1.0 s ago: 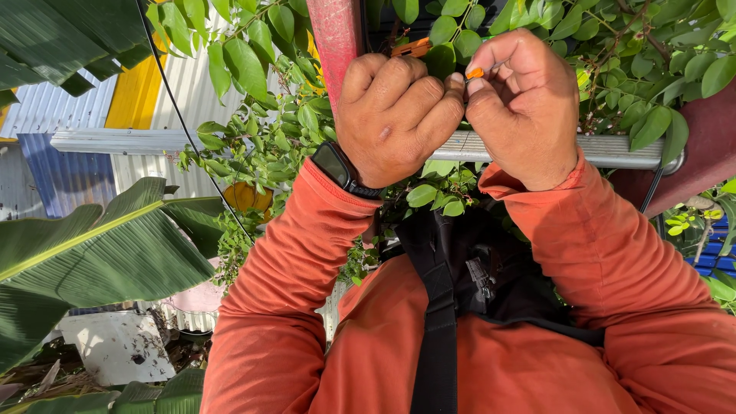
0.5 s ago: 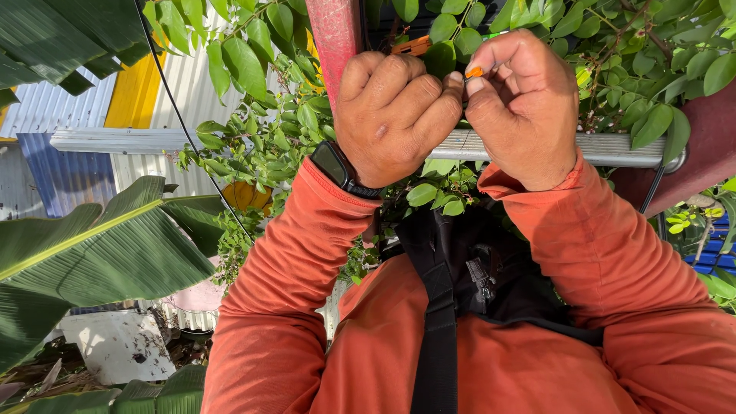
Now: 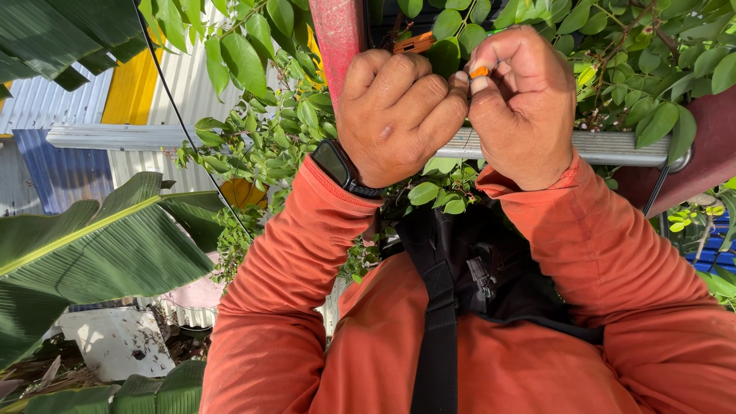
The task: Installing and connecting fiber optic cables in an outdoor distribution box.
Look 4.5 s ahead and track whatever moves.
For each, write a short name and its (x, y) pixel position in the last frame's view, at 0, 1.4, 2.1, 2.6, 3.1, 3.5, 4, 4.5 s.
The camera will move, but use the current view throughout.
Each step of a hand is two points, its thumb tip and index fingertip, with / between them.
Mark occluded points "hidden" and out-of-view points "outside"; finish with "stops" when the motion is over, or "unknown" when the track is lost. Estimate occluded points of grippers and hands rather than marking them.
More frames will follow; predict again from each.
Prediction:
small orange fiber connector: (478, 71) (463, 65) (456, 52) (470, 53) (477, 54) (481, 55) (480, 44) (480, 43)
black tool bag with buckle flap: (489, 270) (489, 270) (502, 281) (510, 292) (522, 265) (447, 267) (449, 303) (452, 317)
left hand: (445, 104)/(459, 86) (450, 69)/(451, 57) (449, 62)/(448, 54) (461, 62)/(460, 52) (464, 62)/(467, 49) (472, 60)/(474, 52) (467, 56)/(467, 45) (470, 49)/(477, 38)
right hand: (479, 76)/(481, 75) (578, 244)/(556, 215) (593, 393)/(559, 354) (603, 401)/(558, 347) (612, 273)/(580, 263) (367, 413)/(370, 382) (540, 247)/(523, 226) (502, 268)/(490, 228)

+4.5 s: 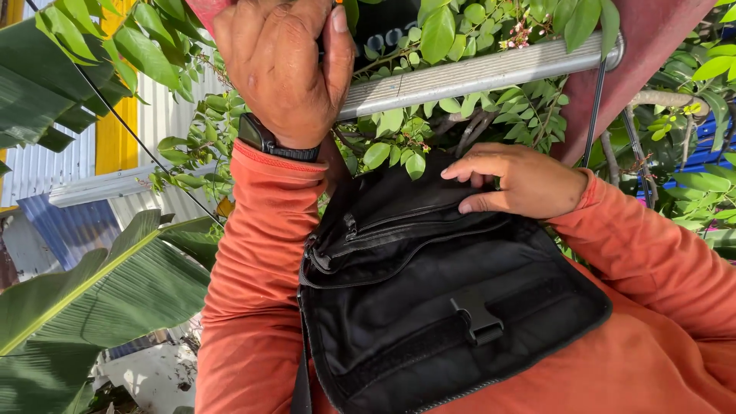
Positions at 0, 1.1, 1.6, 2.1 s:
black tool bag with buckle flap: (437, 276) (449, 278) (463, 270) (478, 267)
right hand: (464, 216)/(444, 181) (437, 244)/(425, 203) (450, 164)/(478, 168) (474, 200)/(472, 197)

